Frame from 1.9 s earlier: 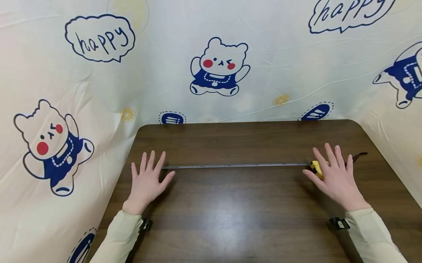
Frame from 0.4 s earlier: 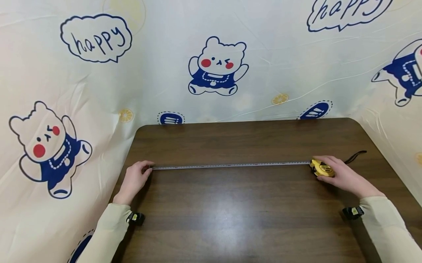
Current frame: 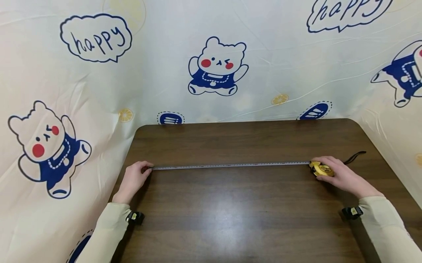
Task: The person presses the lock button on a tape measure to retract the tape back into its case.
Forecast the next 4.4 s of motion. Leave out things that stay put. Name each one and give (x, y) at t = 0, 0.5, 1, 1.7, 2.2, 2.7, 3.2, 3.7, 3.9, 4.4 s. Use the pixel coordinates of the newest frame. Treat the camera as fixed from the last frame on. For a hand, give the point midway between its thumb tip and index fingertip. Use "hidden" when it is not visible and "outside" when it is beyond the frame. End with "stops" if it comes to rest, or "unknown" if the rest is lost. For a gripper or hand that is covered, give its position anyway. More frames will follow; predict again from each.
yellow and black tape measure: (322, 169) (322, 169) (322, 168) (322, 167) (322, 170) (320, 170) (317, 172) (315, 173) (313, 174) (310, 174)
left hand: (145, 169) (144, 170) (143, 169) (142, 170) (143, 170) (148, 171) (151, 170) (155, 170) (156, 170) (159, 170)
right hand: (309, 170) (310, 173) (312, 175) (315, 177) (313, 170) (310, 171) (307, 172) (304, 173) (302, 174) (300, 174)

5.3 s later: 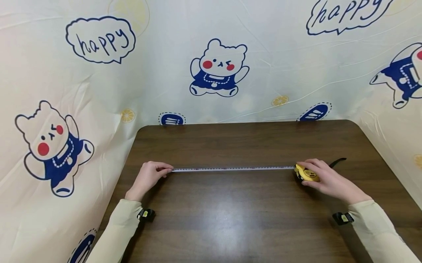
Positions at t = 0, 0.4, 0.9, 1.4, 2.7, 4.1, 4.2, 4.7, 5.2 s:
yellow and black tape measure: (306, 174) (304, 175) (300, 174) (297, 174) (288, 176) (278, 175) (277, 175) (273, 176) (269, 176)
left hand: (165, 170) (168, 170) (172, 171) (178, 170) (189, 169) (202, 170) (203, 170) (208, 170) (213, 171)
right hand: (295, 174) (292, 174) (288, 175) (285, 175) (275, 176) (265, 175) (265, 175) (260, 176) (257, 177)

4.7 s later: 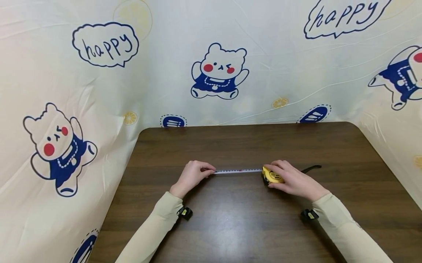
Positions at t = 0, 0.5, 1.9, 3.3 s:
yellow and black tape measure: (274, 177) (269, 177) (258, 180) (255, 182)
left hand: (209, 171) (213, 172) (230, 173) (236, 174)
right hand: (261, 177) (257, 178) (246, 179) (243, 182)

